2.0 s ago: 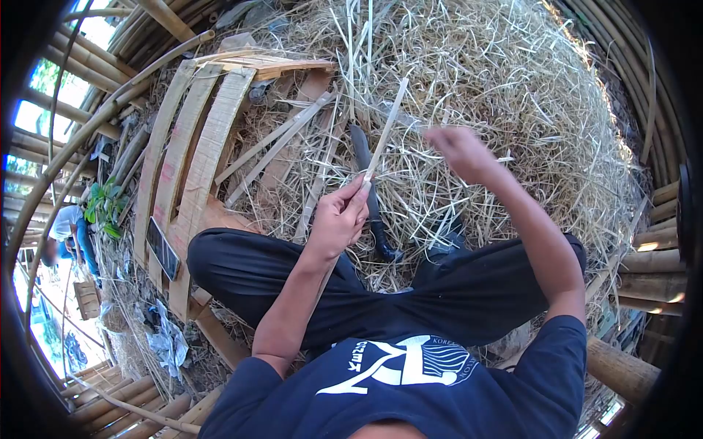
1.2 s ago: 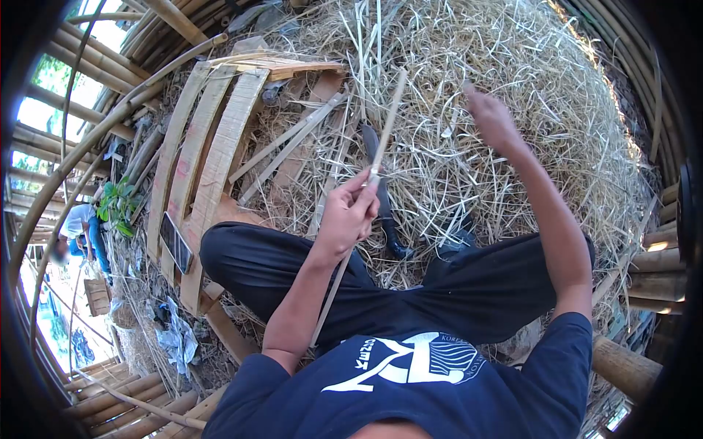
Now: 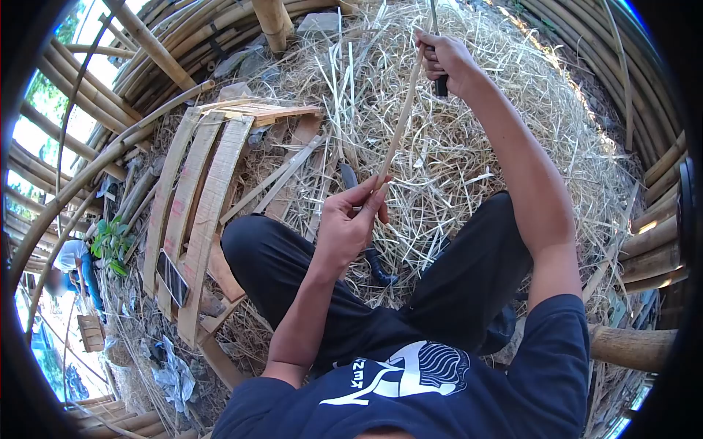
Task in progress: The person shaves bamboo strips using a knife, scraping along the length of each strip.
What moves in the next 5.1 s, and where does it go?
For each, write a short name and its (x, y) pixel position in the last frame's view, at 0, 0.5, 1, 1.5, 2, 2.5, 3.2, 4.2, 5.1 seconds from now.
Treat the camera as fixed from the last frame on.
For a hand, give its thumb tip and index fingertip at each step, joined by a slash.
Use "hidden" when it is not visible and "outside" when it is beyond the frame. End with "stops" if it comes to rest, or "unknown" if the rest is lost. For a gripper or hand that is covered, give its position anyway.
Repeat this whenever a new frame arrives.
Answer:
small knife with black handle: (436, 38) (430, 32) (365, 90) (362, 169) (480, 53) (384, 150) (421, 98) (377, 172) (369, 173)
thin pale bamboo strip: (388, 162) (386, 160) (358, 167) (352, 176) (340, 184) (358, 186) (363, 180) (358, 187) (357, 182)
left hand: (382, 193)/(390, 180) (380, 192)/(390, 174) (362, 188)/(371, 179) (353, 197)/(362, 189) (344, 202)/(353, 192) (358, 203)/(357, 189) (363, 200)/(371, 191) (359, 192)/(372, 188) (358, 191)/(358, 180)
right hand: (417, 32)/(419, 48) (414, 30)/(412, 41) (370, 103)/(391, 111) (371, 173)/(391, 172) (481, 66)/(480, 63) (389, 152)/(414, 155) (411, 98)/(420, 120) (385, 173)/(407, 173) (378, 178)/(400, 181)

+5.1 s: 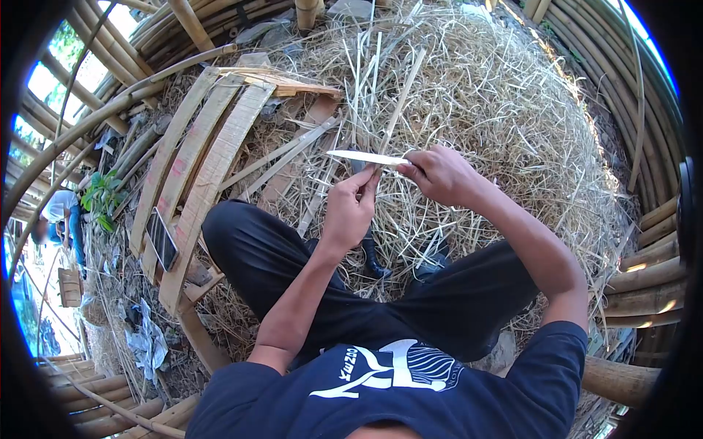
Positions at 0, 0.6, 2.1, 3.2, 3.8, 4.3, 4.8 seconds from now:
small knife with black handle: (390, 160) (428, 114) (386, 160) (385, 161) (470, 77) (466, 75) (443, 67)
thin pale bamboo strip: (376, 167) (367, 175) (370, 183) (359, 186) (346, 228) (360, 149) hidden
left hand: (376, 176)/(377, 166) (371, 180)/(375, 167) (369, 190)/(377, 181) (362, 181)/(374, 182) (357, 232)/(358, 218) (370, 147)/(374, 145) (314, 120)/(310, 123)
right hand: (398, 167)/(417, 174) (435, 120)/(444, 126) (398, 168)/(411, 173) (393, 167)/(421, 170) (477, 88)/(488, 116) (467, 83)/(480, 107) (447, 73)/(459, 96)

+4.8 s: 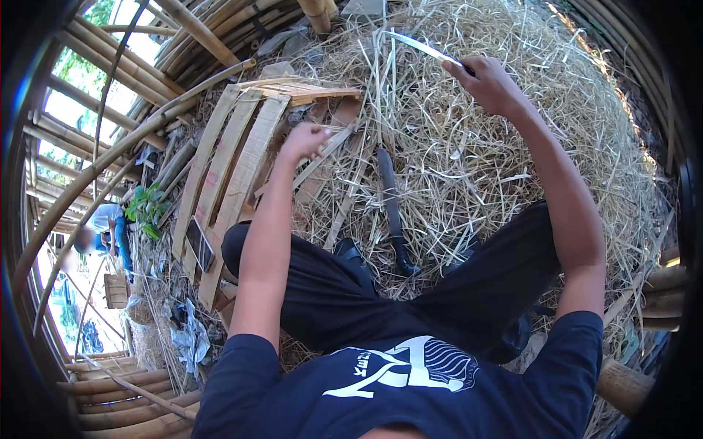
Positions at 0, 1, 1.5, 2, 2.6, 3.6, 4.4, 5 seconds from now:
small knife with black handle: (442, 56) (455, 87) (452, 90) (452, 95) (468, 98) (463, 104) (459, 106) (456, 109)
flat grayish bamboo strip: (312, 166) (312, 166) (312, 166) (312, 166) (308, 166) (329, 148) (337, 115) (347, 155)
left hand: (330, 125)/(328, 128) (315, 183)/(303, 177) (342, 196)/(337, 197) (354, 199)/(346, 198) (321, 166)/(316, 159) (332, 164)/(328, 166) (344, 94)/(357, 99) (352, 162)/(343, 168)
right hand: (444, 62)/(465, 84) (458, 103)/(475, 108) (456, 105)/(479, 111) (457, 110)/(482, 114) (472, 112)/(494, 116) (467, 118)/(484, 118) (467, 119)/(480, 114) (464, 120)/(479, 115)

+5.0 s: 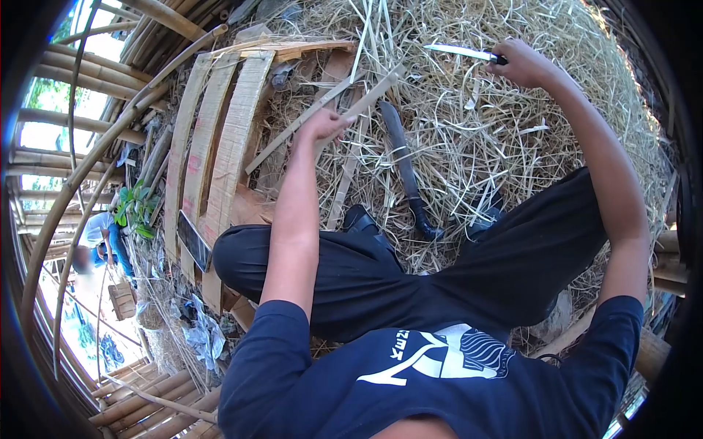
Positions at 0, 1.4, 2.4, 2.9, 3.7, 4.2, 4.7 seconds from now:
small knife with black handle: (476, 54) (480, 58) (481, 57) (454, 21) (454, 40) (439, 78) (416, 109)
flat grayish bamboo strip: (354, 111) (367, 128) stops
flat tan bamboo strip: (297, 122) (304, 132) (318, 82) (355, 12) (357, 16) (324, 32) (332, 39)
left hand: (354, 120)/(344, 128) (317, 133)/(303, 133) (324, 97)/(315, 100) (352, 3)/(364, 1) outside outside outside
right hand: (486, 66)/(501, 61) (490, 70)/(500, 61) (493, 73)/(508, 68) (456, 41)/(476, 56) (450, 53)/(470, 69) (445, 97)/(451, 86) (421, 133)/(416, 102)

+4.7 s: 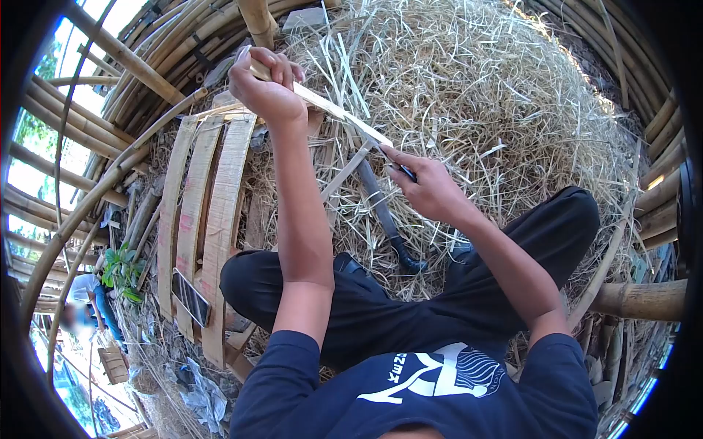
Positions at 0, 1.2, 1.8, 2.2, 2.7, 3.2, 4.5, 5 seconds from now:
small knife with black handle: (384, 153) (388, 153) (396, 156) (403, 159) (402, 159) (402, 159) (401, 161) (399, 154)
flat tan bamboo strip: (320, 102) (340, 108) stops
left hand: (240, 53)/(269, 67) (258, 67)/(283, 80) (251, 68)/(285, 71) (259, 66)/(296, 70) (267, 63)/(304, 71) (267, 63)/(305, 72) (260, 66)/(295, 75) (264, 63)/(300, 67)
right hand: (392, 171)/(384, 147) (401, 172)/(391, 153) (402, 170)/(397, 154) (408, 175)/(401, 159) (411, 176)/(404, 163) (411, 177)/(403, 161) (408, 176)/(401, 161) (398, 174)/(397, 160)

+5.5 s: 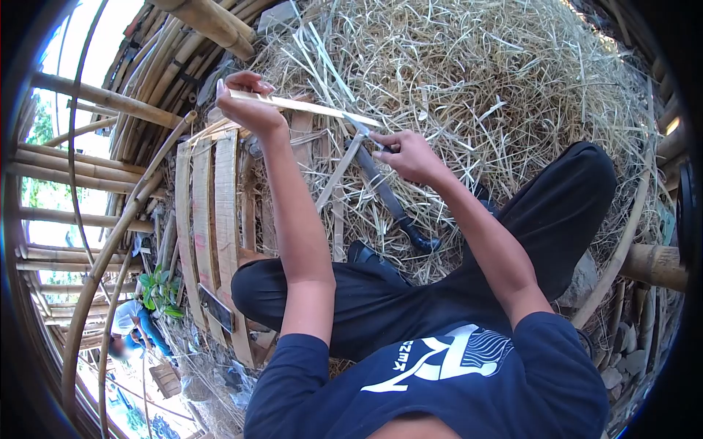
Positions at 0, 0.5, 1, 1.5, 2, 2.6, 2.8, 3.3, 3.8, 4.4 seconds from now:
small knife with black handle: (371, 136) (368, 135) (366, 132) (357, 130) (350, 129) (352, 130) (351, 132) (377, 134) (385, 136) (385, 135)
right hand: (383, 151)/(375, 135) (385, 152)/(377, 136) (381, 156)/(371, 139) (373, 153)/(364, 136) (368, 152)/(359, 135) (365, 152)/(357, 132) (366, 155)/(358, 136) (383, 152)/(374, 134) (398, 152)/(383, 135) (400, 153)/(389, 139)

